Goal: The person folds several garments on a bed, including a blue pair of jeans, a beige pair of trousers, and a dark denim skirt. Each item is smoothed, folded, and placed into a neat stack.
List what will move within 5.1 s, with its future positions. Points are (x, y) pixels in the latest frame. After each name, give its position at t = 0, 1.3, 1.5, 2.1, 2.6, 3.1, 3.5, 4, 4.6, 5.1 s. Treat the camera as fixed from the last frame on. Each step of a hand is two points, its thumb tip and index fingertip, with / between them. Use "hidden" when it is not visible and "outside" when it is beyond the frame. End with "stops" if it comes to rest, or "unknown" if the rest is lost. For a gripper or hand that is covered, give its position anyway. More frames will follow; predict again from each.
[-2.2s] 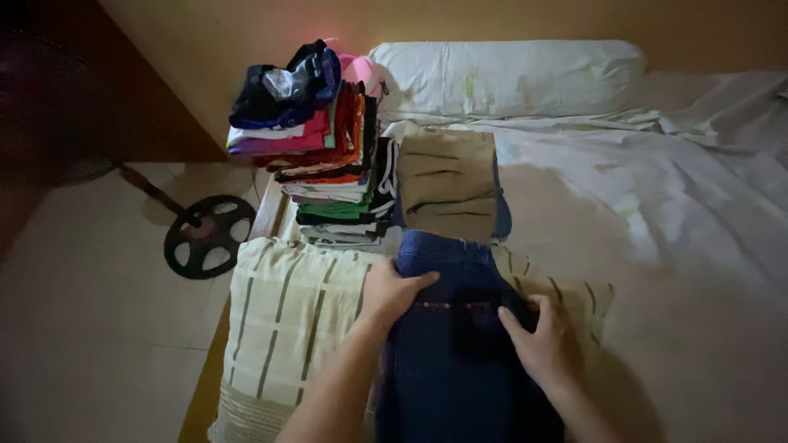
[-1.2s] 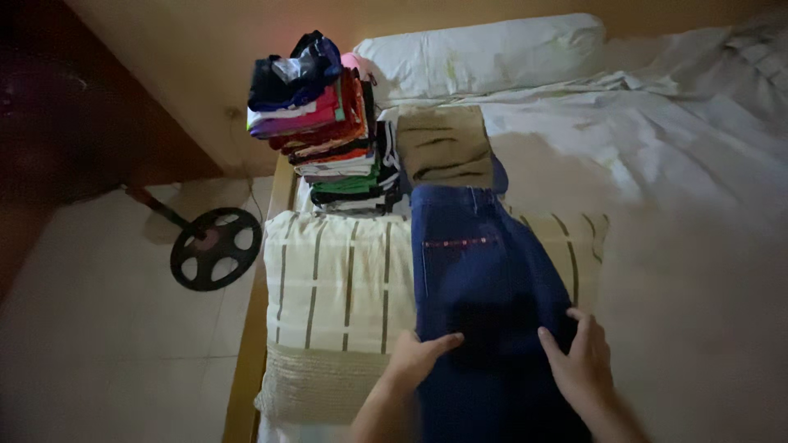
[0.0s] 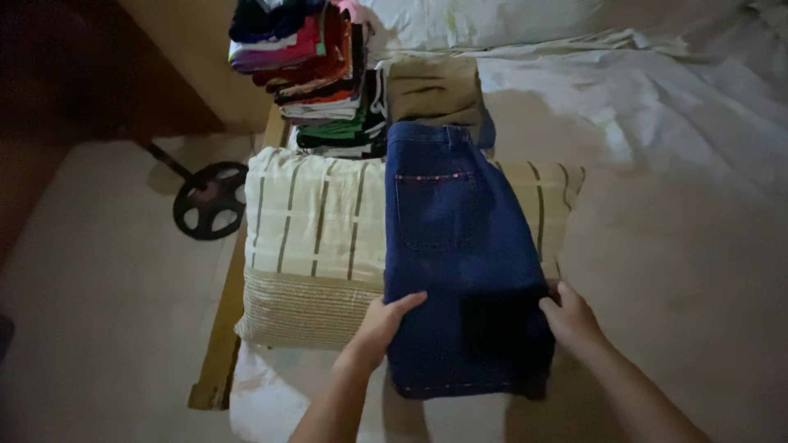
blue denim garment with red trim: (465, 265) (459, 250) (458, 249) (443, 183) (436, 59) (445, 111) (437, 166) (426, 199) (423, 219) (422, 217)
left hand: (420, 297)/(416, 299) (404, 262)/(409, 264) (405, 255)/(415, 258) (373, 156)/(382, 162) (369, 23)/(381, 36) (370, 114)/(382, 118) (369, 183)/(372, 196) (362, 225)/(369, 250) (364, 258)/(358, 261) (386, 193)/(377, 206)
right hand: (542, 299)/(557, 287) (512, 243)/(512, 247) (513, 234)/(517, 241) (510, 137)/(498, 136) (513, 20)/(517, 11) (508, 129)/(521, 121) (507, 198)/(511, 192) (483, 233)/(499, 231) (473, 274)/(501, 254) (461, 210)/(483, 200)

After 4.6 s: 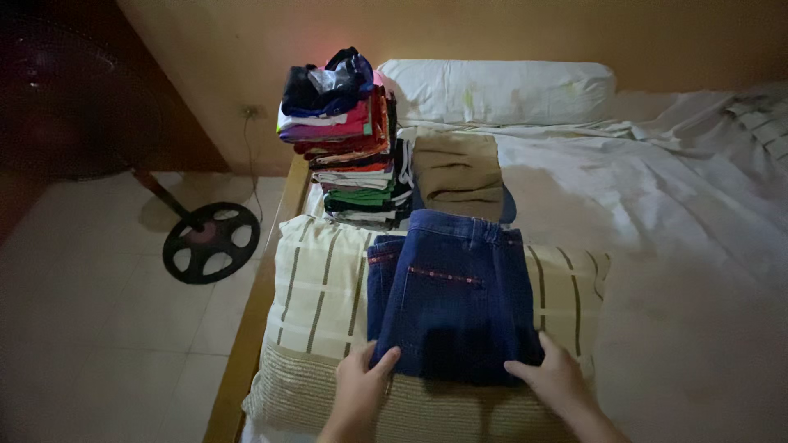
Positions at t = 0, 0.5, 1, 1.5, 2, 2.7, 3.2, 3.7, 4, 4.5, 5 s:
blue denim garment with red trim: (453, 302) (453, 300) (454, 314) (452, 313) (454, 314) (459, 315) (463, 308) (466, 272) (477, 234) (478, 188) (463, 160)
left hand: (397, 347)/(387, 346) (419, 276)/(404, 283) (404, 297)/(396, 298) (404, 294)/(354, 281) (410, 296)/(396, 288) (407, 284)/(405, 284) (415, 260)/(416, 253) (431, 214)/(428, 199) (444, 180)/(427, 170) (442, 138)/(451, 120) (442, 116)/(462, 96)
right hand: (504, 362)/(529, 339) (495, 296)/(513, 283) (499, 309)/(520, 295) (494, 312)/(549, 284) (493, 314)/(536, 310) (503, 313)/(509, 320) (519, 301)/(511, 309) (511, 280)/(504, 283) (509, 258)/(505, 248) (495, 199)/(499, 204) (466, 191)/(459, 195)

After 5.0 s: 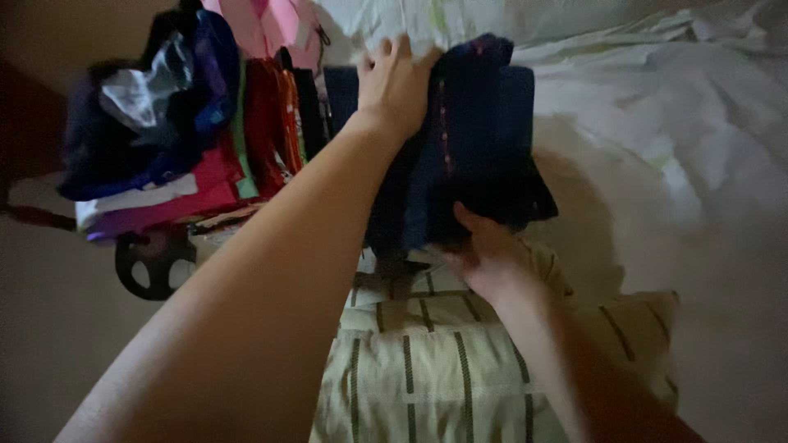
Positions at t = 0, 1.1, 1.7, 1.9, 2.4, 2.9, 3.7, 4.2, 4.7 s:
blue denim garment with red trim: (453, 148) (447, 160) (445, 177) stops
left hand: (410, 87)/(437, 45) (440, 203)/(392, 155) (380, 284)/(336, 234) (358, 323)/(319, 268) (290, 409)/(253, 347) (277, 426)/(233, 376) (290, 399)/(221, 355) (378, 357)/(326, 281) (302, 346)/(269, 298)
right hand: (460, 210)/(451, 206) (491, 220)/(471, 214) (497, 292)/(487, 263) (504, 330)/(495, 299) (544, 401)/(544, 362) (588, 428)/(633, 388) (595, 387)/(664, 329) (454, 335)/(478, 266) (419, 343)/(461, 271)

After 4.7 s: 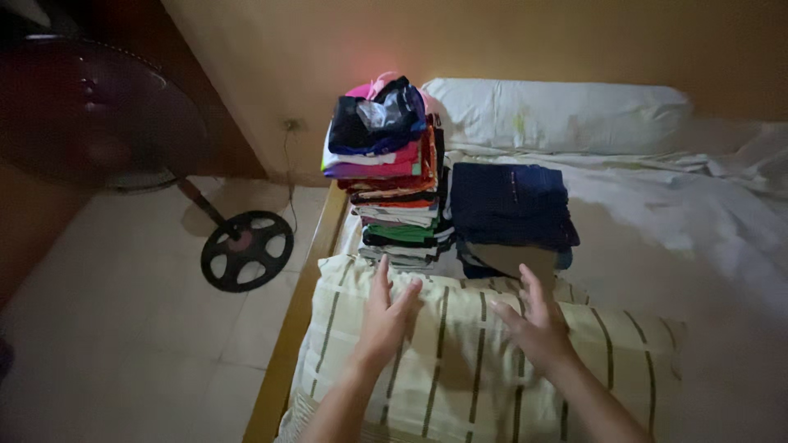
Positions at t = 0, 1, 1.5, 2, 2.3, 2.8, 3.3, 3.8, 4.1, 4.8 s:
left hand: (415, 283)/(384, 257) (326, 310)/(338, 287) (286, 328)/(310, 297) (262, 310)/(297, 286) (241, 285)/(293, 273) (235, 263)/(297, 265) (239, 261)/(280, 251) (225, 223)/(270, 216) (217, 199)/(268, 202) (271, 166)/(318, 187)
right hand: (495, 302)/(525, 266) (485, 357)/(507, 332) (503, 370)/(524, 337) (475, 359)/(494, 330) (422, 360)/(452, 329) (395, 363)/(427, 337) (396, 347)/(425, 322) (353, 311)/(386, 291) (329, 284)/(367, 272) (359, 217)/(392, 212)

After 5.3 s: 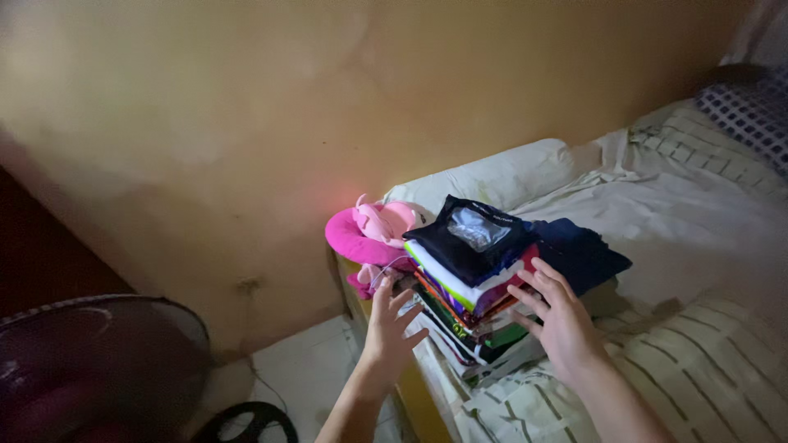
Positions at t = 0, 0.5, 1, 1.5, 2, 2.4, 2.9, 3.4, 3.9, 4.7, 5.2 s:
bundle of folded colorful shirts with black top: (472, 250) (472, 250) (472, 250) (472, 250) (472, 250) (476, 239) (475, 236) (467, 230) (469, 224) (481, 245) (484, 240)
left hand: (379, 291)/(389, 281) (404, 269)/(413, 272) (409, 271)/(416, 272) (417, 271)/(430, 279) (429, 272)/(445, 287) (440, 263)/(458, 274) (440, 260)/(468, 285) (444, 301)/(447, 292) (449, 299)/(460, 293) (454, 299)/(459, 305) (439, 284)/(460, 282)
right hand: (544, 275)/(535, 261) (491, 255)/(495, 234) (468, 255)/(477, 231) (449, 283)/(468, 233) (448, 293)/(471, 233) (461, 298)/(471, 233) (475, 288)/(468, 220) (466, 289)/(478, 210) (473, 277)/(492, 195) (466, 286)/(474, 211) (467, 286)/(485, 207)

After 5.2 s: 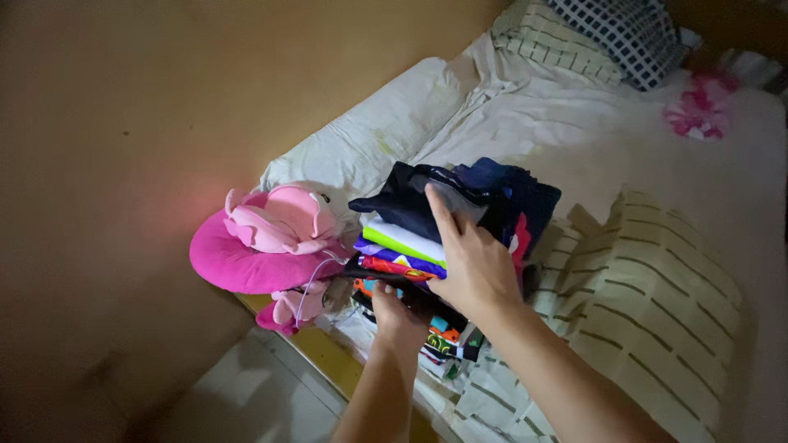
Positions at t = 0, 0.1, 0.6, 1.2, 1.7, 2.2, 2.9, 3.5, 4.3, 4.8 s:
bundle of folded colorful shirts with black top: (436, 223) (438, 222) (434, 221) (434, 223) (439, 215) (460, 189) (486, 146) (508, 126) (493, 195) (496, 200)
left hand: (382, 277)/(402, 264) (385, 273)/(406, 258) (403, 285)/(393, 282) (402, 281)/(404, 271) (374, 252)/(398, 234) (389, 226)/(424, 203) (411, 189)/(454, 172) (440, 160)/(475, 149) (417, 238)/(449, 225) (441, 210)/(413, 232)
right hand: (433, 286)/(433, 184) (437, 283)/(439, 179) (442, 280)/(438, 176) (441, 283)/(433, 179) (444, 279)/(438, 173) (463, 260)/(463, 173) (485, 211)/(493, 131) (496, 183)/(511, 111) (492, 227)/(487, 185) (477, 247)/(479, 201)

